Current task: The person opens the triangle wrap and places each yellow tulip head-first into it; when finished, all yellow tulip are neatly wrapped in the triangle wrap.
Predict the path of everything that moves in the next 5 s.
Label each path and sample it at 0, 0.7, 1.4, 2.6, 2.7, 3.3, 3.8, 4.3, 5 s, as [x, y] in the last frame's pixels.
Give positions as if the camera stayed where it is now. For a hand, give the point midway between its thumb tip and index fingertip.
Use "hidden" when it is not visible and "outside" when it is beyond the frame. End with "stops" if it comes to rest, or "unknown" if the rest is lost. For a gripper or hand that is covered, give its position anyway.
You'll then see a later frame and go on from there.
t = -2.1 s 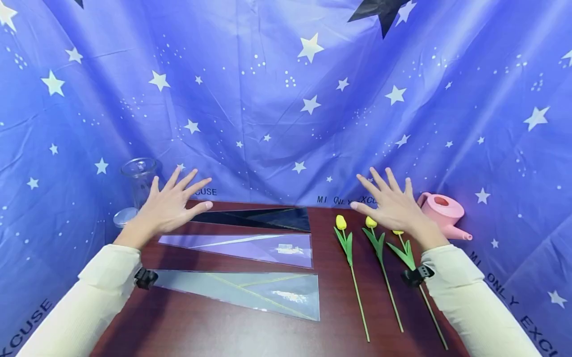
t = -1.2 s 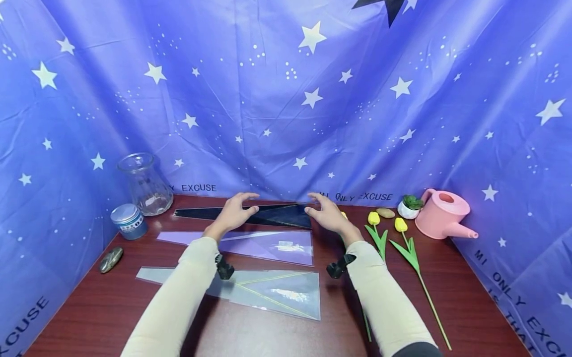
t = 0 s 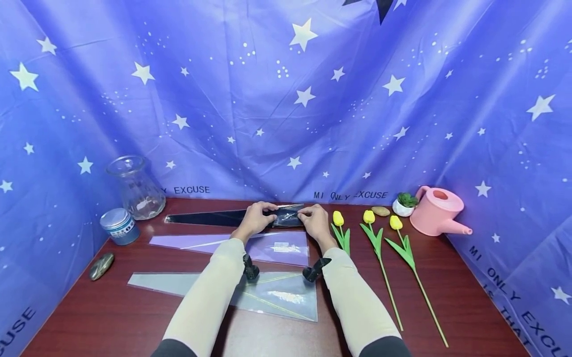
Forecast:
yellow tulip: [345, 248] [345, 248] [345, 248] [355, 261] [353, 261] [354, 231] [367, 218] [376, 207] [362, 197]
right hand: [302, 214] [299, 208] [351, 235] [357, 278] [358, 279] [358, 250] [358, 238] [365, 222] [354, 201]

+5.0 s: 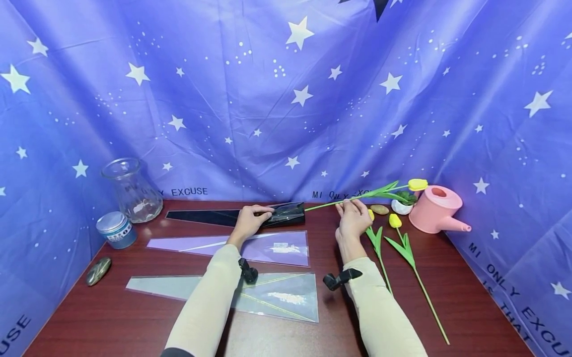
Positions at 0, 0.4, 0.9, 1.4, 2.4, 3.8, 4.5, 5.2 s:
yellow tulip: [362, 196] [345, 202] [334, 209] [327, 209] [332, 217] [323, 220] [313, 215] [299, 214]
right hand: [353, 200] [337, 204] [325, 211] [317, 211] [311, 214] [355, 218] [348, 216] [329, 214]

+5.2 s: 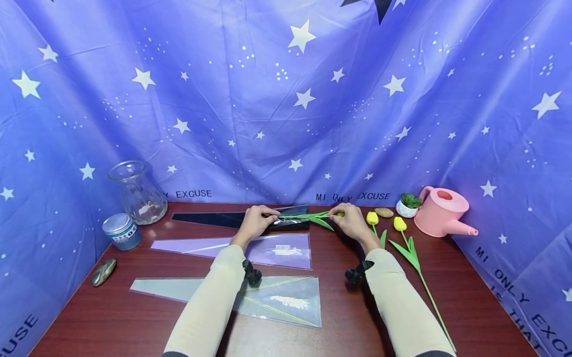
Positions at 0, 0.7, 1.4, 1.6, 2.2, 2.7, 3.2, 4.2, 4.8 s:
yellow tulip: [302, 216] [288, 218] [290, 220] [291, 220] [285, 219] [281, 221] [279, 220] [262, 215] [262, 215]
right hand: [333, 217] [316, 221] [331, 218] [336, 221] [330, 221] [319, 219] [312, 219] [315, 216] [317, 232]

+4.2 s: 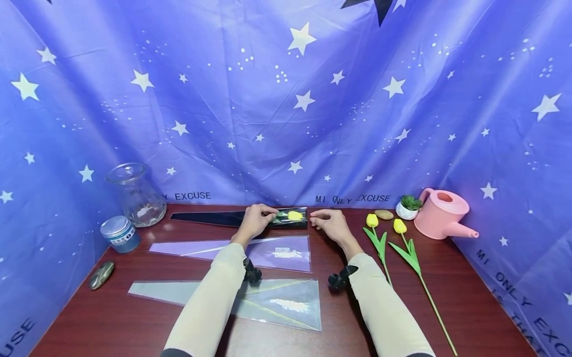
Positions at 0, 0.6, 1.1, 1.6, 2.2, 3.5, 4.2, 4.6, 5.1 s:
yellow tulip: [383, 259] [383, 259] [383, 259] [383, 259] [383, 259] [383, 259] [381, 264] [376, 254] [385, 231]
purple triangle flower wrap: [249, 253] [249, 253] [225, 252] stops
left hand: [281, 215] [277, 227] [273, 248] stops
right hand: [314, 218] [317, 234] [307, 252] [307, 253] [305, 247] [397, 271] [392, 280] [391, 267] [386, 240]

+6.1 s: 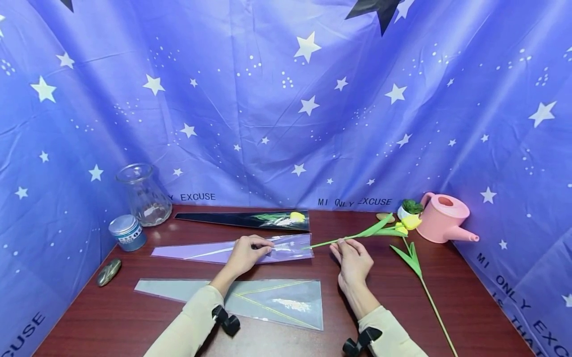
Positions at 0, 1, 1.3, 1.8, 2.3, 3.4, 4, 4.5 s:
yellow tulip: [357, 236] [337, 239] [334, 241] [334, 244] [325, 255] [332, 257] [331, 257] [323, 253]
right hand: [346, 240] [326, 244] [322, 245] [321, 245] [332, 240] [378, 258] [375, 263] [366, 256]

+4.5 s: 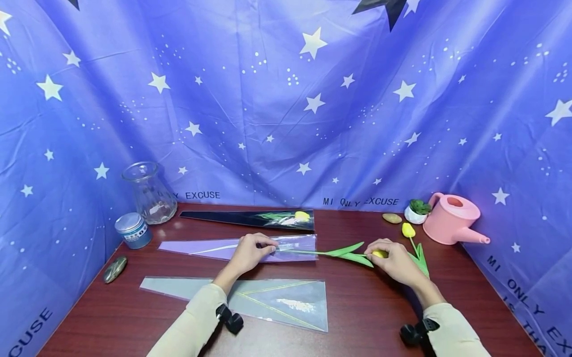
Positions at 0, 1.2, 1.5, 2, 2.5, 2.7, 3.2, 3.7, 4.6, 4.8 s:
yellow tulip: [328, 254] [296, 254] [298, 254] [292, 252] [282, 253] [280, 253] [279, 252] [270, 247] stops
gray triangle flower wrap: [242, 297] [242, 297] [242, 297] [242, 297] [242, 297] [242, 297] [242, 297] [242, 297] [221, 290] [221, 290]
left hand: [281, 248] [281, 248] [281, 248] [281, 248] [283, 247] [283, 248] [282, 246] [279, 243] [282, 296] [281, 295]
right hand: [372, 257] [339, 252] [347, 253] [341, 251] [319, 251] [315, 250] [307, 249] [329, 256] [320, 300] [319, 297]

